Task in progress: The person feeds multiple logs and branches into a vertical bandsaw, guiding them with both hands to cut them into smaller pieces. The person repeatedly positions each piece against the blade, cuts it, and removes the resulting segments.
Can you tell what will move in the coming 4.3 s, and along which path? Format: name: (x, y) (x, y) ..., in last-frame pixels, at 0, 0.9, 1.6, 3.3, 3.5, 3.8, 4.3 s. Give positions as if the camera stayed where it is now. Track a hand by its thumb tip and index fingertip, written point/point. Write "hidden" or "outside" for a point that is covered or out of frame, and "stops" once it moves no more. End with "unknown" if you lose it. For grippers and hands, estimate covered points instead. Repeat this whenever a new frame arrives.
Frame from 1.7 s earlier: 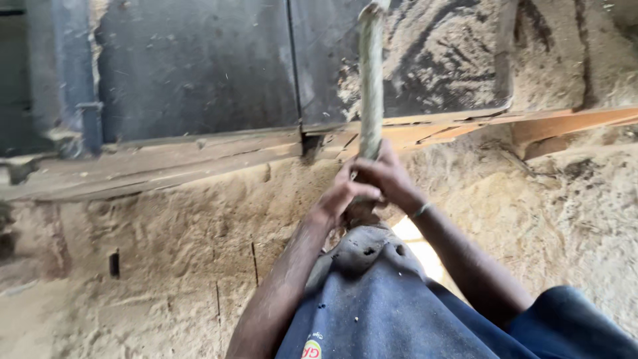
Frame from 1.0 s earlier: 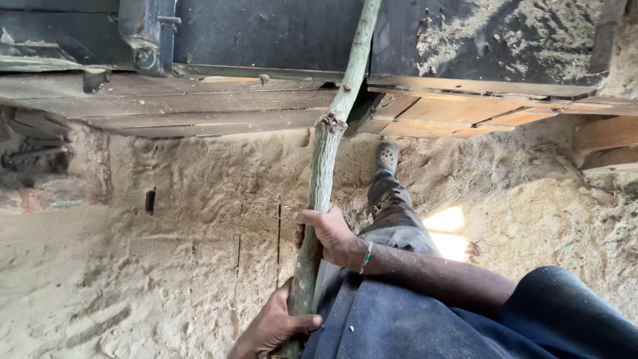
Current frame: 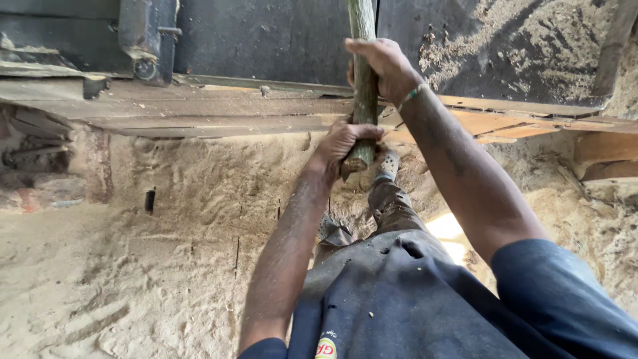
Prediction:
greenish knotted branch: (365, 60) (334, 138) (376, 50) hidden hidden hidden hidden
smooth grey-brown branch: hidden hidden hidden (600, 17) (533, 29) (431, 104) (341, 185)
left hand: (378, 133)/(378, 135) (316, 293)/(321, 270) (367, 136)/(354, 118) (434, 149)/(426, 124) (441, 127)/(439, 133) (423, 153)/(424, 169) (309, 296)/(306, 287)
right hand: (346, 52)/(353, 55) (318, 233)/(323, 227) (361, 111)/(388, 85) (575, 51)/(582, 44) (491, 107)/(492, 108) (385, 222)/(396, 203) (336, 210)/(328, 224)

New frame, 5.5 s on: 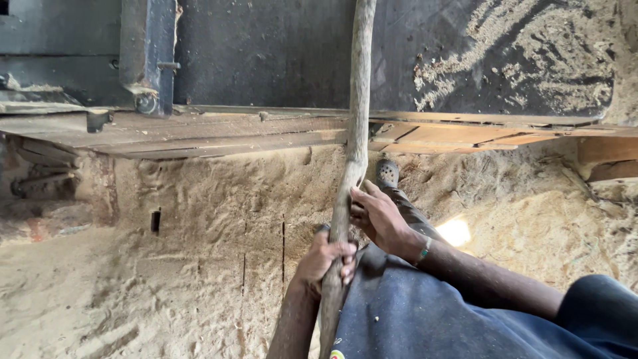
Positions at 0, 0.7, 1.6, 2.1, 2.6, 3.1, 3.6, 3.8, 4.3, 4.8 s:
smooth grey-brown branch: (355, 165) (355, 102) (389, 71) (392, 16) (406, 64) outside hidden hidden hidden hidden
long crooked grey branch: hidden hidden hidden hidden hidden hidden hidden hidden outside (602, 228)
left hand: (352, 245)/(353, 242) (363, 142)/(365, 147) (414, 101)/(413, 104) outside/(407, 20) (420, 123)/(419, 127) (446, 129)/(442, 124) (430, 125)/(429, 118) (419, 150)/(418, 143) (430, 171)/(431, 162) (458, 220)/(455, 201)
right hand: (354, 191)/(348, 187) (352, 192)/(342, 201) (414, 125)/(398, 137) (410, 24)/(395, 42) (426, 132)/(409, 153) (493, 138)/(491, 138) outside outside outside (516, 320)/(542, 326)

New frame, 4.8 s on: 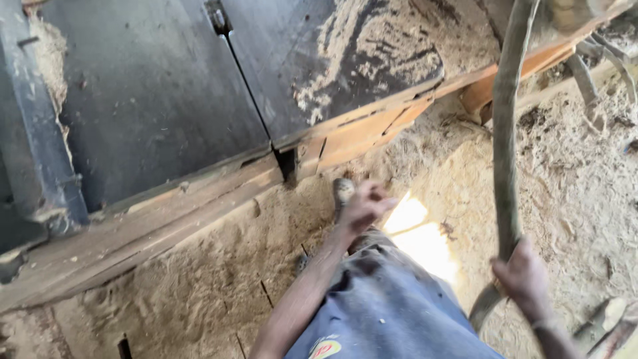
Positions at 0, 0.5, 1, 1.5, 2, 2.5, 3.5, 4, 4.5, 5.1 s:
long crooked grey branch: (504, 150) (441, 211) (390, 247) (365, 229) (348, 217) (333, 208) (326, 205) (321, 185) (314, 139) (258, 134)
left hand: (395, 202)/(387, 188) (459, 226)/(450, 224) (415, 269)/(412, 267) (358, 197)/(357, 200) (344, 188)/(342, 189) (326, 169)/(323, 170) (315, 182)/(320, 190) (303, 145)/(313, 163) (318, 181)/(325, 186) (257, 193)/(284, 189)
right hand: (493, 259)/(515, 252) outside/(451, 357) outside outside/(445, 353) (412, 316)/(397, 298) (373, 283)/(361, 275) (379, 271)/(376, 240) (381, 241)/(375, 240) (335, 181)/(340, 180) (252, 157)/(263, 134)

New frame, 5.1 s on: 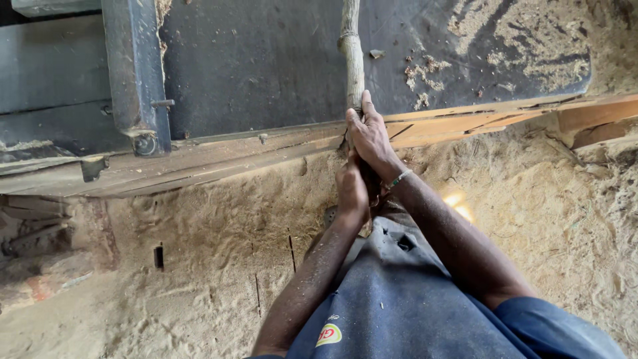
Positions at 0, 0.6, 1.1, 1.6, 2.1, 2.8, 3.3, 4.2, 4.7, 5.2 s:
long crooked grey branch: (355, 85) (334, 21) (315, 42) outside hidden hidden hidden hidden hidden hidden
thin bent brown branch: hidden hidden hidden outside outside (621, 124) (512, 192) (350, 173) (340, 197) (329, 143)
left hand: (347, 151)/(374, 157) (332, 44)/(351, 68) (287, 103)/(316, 106) (343, 168)/(350, 174) (394, 156)/(398, 166) (549, 149)/(538, 170) (387, 258)/(376, 250) (295, 280)/(284, 281) (261, 331)/(239, 333) (245, 234)/(219, 260)
right hand: (352, 109)/(369, 88) (331, 22)/(330, 25) (430, 202)/(422, 196) outside outside (502, 192)/(502, 183) (525, 164)/(509, 162) (347, 169)/(341, 162) (334, 182)/(323, 181) (325, 103)/(322, 112)

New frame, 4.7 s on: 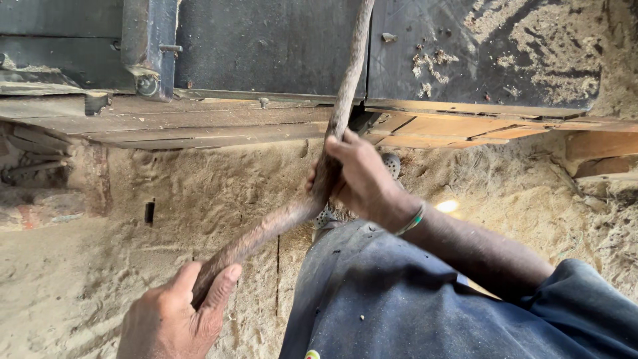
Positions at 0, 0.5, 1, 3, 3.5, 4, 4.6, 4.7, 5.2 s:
thin bent brown branch: (332, 150) (329, 95) (276, 8) outside hidden hidden hidden hidden hidden
thick pale branch with cut stub: hidden hidden hidden hidden outside outside outside outside (518, 50)
left hand: (234, 270)/(213, 271) (230, 165)/(202, 189) (179, 37)/(149, 91) (450, 112)/(442, 121) (325, 185)/(319, 183) (505, 52)/(485, 61) (547, 75)/(539, 68) (554, 72)/(544, 56) (439, 176)/(443, 153)
right hand: (329, 139)/(319, 138) (333, 58)/(329, 70) outside (584, 66)/(606, 57) outside (627, 8)/(636, 6) outside outside (616, 68)/(628, 63)

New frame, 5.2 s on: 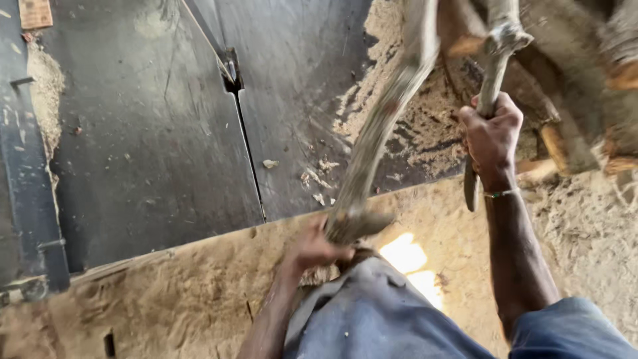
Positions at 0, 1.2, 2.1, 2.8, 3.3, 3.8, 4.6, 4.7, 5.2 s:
thick pale branch with cut stub: (387, 110) (304, 187) (283, 217) (270, 193) (249, 148) (238, 152) (263, 139) (261, 132) (263, 114)
thin grey knobbed branch: (493, 75) (405, 144) (394, 110) stops
left hand: (357, 256)/(357, 224) (312, 309)/(310, 284) (306, 317)/(307, 300) (302, 277)/(304, 273) (265, 211)/(275, 206) (272, 185)/(256, 180) (298, 192)/(293, 194) (299, 185)/(289, 187) (287, 160)/(273, 154)
right hand: (467, 111)/(474, 106) (428, 218)/(439, 216) (294, 304)/(281, 274) (282, 266)/(302, 215) (249, 199)/(275, 150) (248, 189)/(257, 175) (255, 186)/(284, 167) (253, 178)/(282, 160) (280, 156)/(283, 130)

